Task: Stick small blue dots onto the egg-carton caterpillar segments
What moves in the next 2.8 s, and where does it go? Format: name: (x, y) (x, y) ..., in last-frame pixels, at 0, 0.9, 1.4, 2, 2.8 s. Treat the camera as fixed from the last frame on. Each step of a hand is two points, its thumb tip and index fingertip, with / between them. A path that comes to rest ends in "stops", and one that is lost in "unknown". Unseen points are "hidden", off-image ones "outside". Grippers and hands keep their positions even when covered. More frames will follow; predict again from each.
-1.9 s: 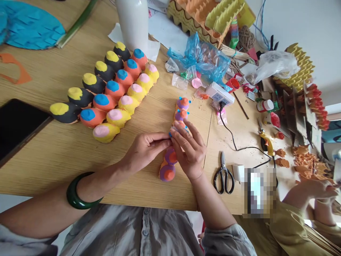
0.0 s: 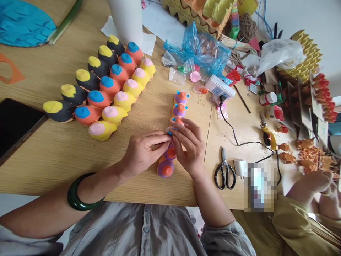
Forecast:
small clear bag of blue clay: (170, 133) (179, 123) (179, 121) (174, 127) (178, 126)
left hand: (173, 140)/(179, 140) (166, 144)/(178, 126) (164, 135)/(176, 122) (169, 126)/(167, 129) (169, 129)/(171, 133)
right hand: (180, 136)/(171, 129) (190, 137)/(189, 118) (193, 138)/(194, 117) (175, 146)/(175, 123) (181, 144)/(181, 119)

